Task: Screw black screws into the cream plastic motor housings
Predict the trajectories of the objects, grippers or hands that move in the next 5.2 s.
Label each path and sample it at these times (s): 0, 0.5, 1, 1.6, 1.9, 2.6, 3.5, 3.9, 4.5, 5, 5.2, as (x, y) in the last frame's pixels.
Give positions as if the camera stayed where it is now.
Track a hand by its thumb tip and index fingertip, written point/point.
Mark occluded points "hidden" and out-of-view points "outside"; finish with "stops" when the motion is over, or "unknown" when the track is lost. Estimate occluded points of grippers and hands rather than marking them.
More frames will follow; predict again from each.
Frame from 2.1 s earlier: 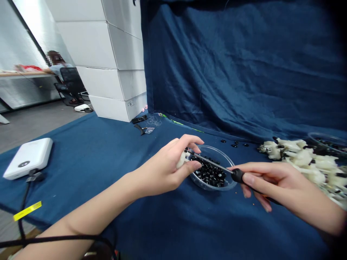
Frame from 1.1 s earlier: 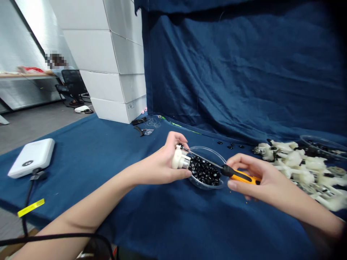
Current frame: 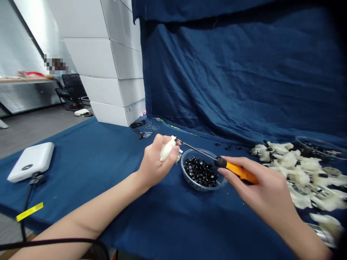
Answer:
orange and black screwdriver: (221, 162) (220, 163) (219, 165) (222, 164) (218, 174) (218, 169) (221, 175) (222, 171) (222, 172) (220, 170) (221, 175)
right hand: (220, 171)/(221, 163) (220, 170)/(221, 162) (218, 171)/(219, 162) (220, 172)/(219, 160) (215, 173)/(220, 190) (214, 176)/(216, 169) (216, 178)/(219, 190) (224, 178)/(222, 170) (221, 179)/(219, 177) (221, 176)/(220, 169) (218, 176)/(224, 194)

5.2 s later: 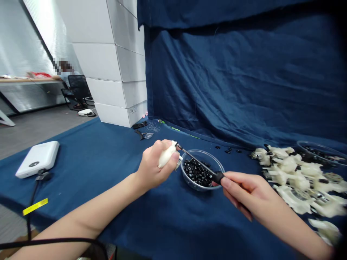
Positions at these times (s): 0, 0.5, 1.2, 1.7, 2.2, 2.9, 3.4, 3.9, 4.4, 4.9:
orange and black screwdriver: (219, 177) (216, 175) (215, 178) (215, 180) (222, 171) (233, 163) (239, 175) (236, 176) (221, 173) (219, 175)
cream plastic motor housing: (169, 155) (169, 151) (167, 153) (169, 154) (171, 154) (163, 142) (195, 182) (203, 192) (177, 152) (175, 152)
left hand: (176, 153)/(172, 153) (178, 151)/(172, 151) (176, 153)/(173, 149) (176, 155)/(171, 152) (179, 150)/(172, 154) (173, 133)/(166, 141) (200, 159)/(196, 172) (205, 170)/(204, 184) (175, 141)/(175, 145) (178, 143)/(173, 147)
right hand: (215, 178)/(222, 195) (217, 176)/(218, 189) (212, 180)/(221, 198) (216, 180)/(223, 204) (226, 175)/(223, 160) (228, 166)/(229, 165) (209, 175)/(205, 162) (211, 181)/(206, 174) (224, 177)/(211, 166) (220, 179)/(205, 165)

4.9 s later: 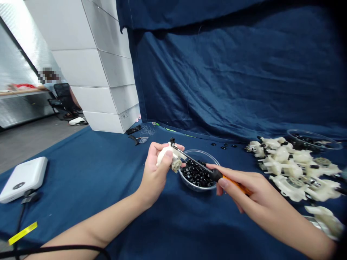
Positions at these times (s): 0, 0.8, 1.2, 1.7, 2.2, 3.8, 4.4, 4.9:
orange and black screwdriver: (216, 176) (218, 177) (217, 174) (238, 168) (233, 183) outside outside (222, 148)
cream plastic motor housing: (170, 157) (167, 159) (169, 158) (184, 170) (200, 207) outside outside outside
left hand: (172, 149)/(167, 153) (174, 159)/(170, 154) (175, 157)/(172, 154) (178, 149)/(178, 159) (201, 178)/(200, 191) (183, 151)/(185, 160) (207, 176)/(212, 174) (204, 183)/(211, 171)
right hand: (218, 180)/(203, 167) (221, 182)/(207, 167) (221, 180)/(207, 166) (222, 168)/(222, 167) (210, 196)/(205, 185) outside outside (212, 145)/(214, 147)

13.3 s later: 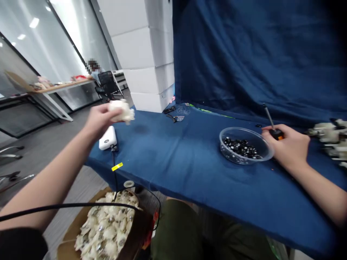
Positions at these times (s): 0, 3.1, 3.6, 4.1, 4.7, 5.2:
cream plastic motor housing: (121, 111) (165, 114) stops
cream plastic motor housing: hidden hidden hidden hidden (167, 112) (146, 108)

